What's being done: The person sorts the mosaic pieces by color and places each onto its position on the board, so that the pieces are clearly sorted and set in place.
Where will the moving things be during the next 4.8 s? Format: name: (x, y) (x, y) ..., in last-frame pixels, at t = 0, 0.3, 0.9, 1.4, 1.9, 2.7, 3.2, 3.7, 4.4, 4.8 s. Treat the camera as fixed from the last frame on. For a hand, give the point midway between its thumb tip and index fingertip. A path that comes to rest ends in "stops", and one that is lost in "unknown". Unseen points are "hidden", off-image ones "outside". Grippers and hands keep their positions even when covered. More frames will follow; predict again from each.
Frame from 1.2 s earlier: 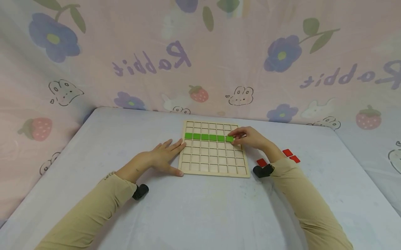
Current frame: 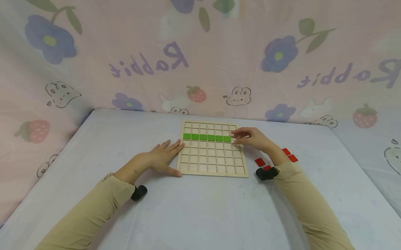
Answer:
red square tile: hidden (260, 148) (260, 148) (260, 148) (260, 147) (260, 146) (260, 146) (255, 145) (244, 142) (237, 141)
right hand: (235, 138) (242, 138) (251, 139) (256, 141) (260, 144) (262, 148) (262, 148) (257, 145) (246, 142) (240, 142)

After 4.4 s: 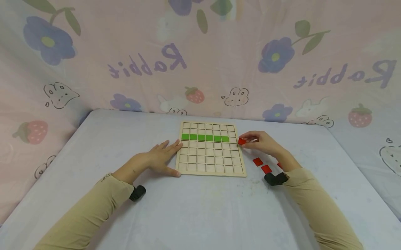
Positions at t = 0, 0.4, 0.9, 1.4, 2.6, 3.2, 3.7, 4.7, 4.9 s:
red square tile: (242, 142) (236, 141) (225, 139) (214, 138) (197, 141) (191, 141) (187, 143) stops
right hand: (244, 142) (238, 142) (226, 139) (215, 139) (197, 143) (191, 143) (189, 143) (195, 142) (198, 142)

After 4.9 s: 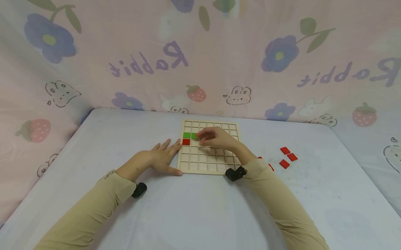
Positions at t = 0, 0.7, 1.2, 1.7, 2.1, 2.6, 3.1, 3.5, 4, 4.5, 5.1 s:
right hand: (200, 141) (210, 143) (218, 143) (226, 142) (232, 141) (241, 142) (247, 145) (251, 149) (255, 152) (258, 156) (261, 161)

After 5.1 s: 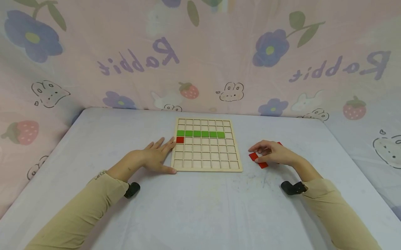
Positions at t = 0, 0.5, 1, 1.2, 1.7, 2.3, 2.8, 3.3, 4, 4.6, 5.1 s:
red square tile: (254, 156) (252, 156) (251, 151) (250, 150) (244, 147) (230, 142) (221, 140) (214, 139) (205, 140) (197, 139) (192, 140)
right hand: (255, 157) (254, 157) (254, 153) (253, 152) (246, 149) (233, 144) (224, 141) (217, 140) (207, 141) (198, 140) (192, 141)

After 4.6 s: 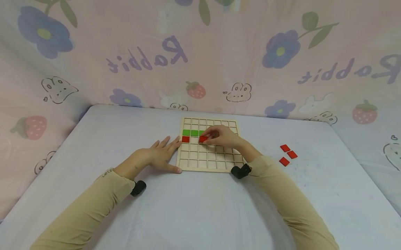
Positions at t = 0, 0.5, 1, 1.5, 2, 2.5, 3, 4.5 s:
red square tile: (203, 139) (198, 139) (195, 139) stops
right hand: (204, 140) (198, 140) (196, 140) (195, 140) (199, 138) (205, 139) (214, 141) (240, 146)

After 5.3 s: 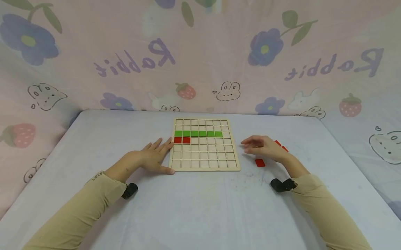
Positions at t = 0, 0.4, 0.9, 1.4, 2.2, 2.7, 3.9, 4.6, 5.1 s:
red square tile: (260, 162) (260, 162) (260, 162) (260, 162) (259, 161) (257, 160) (246, 147) (236, 143) (230, 141)
right hand: (246, 148) (252, 152) (259, 155) (262, 161) (262, 164) (260, 162) (249, 149) (239, 144) (233, 142)

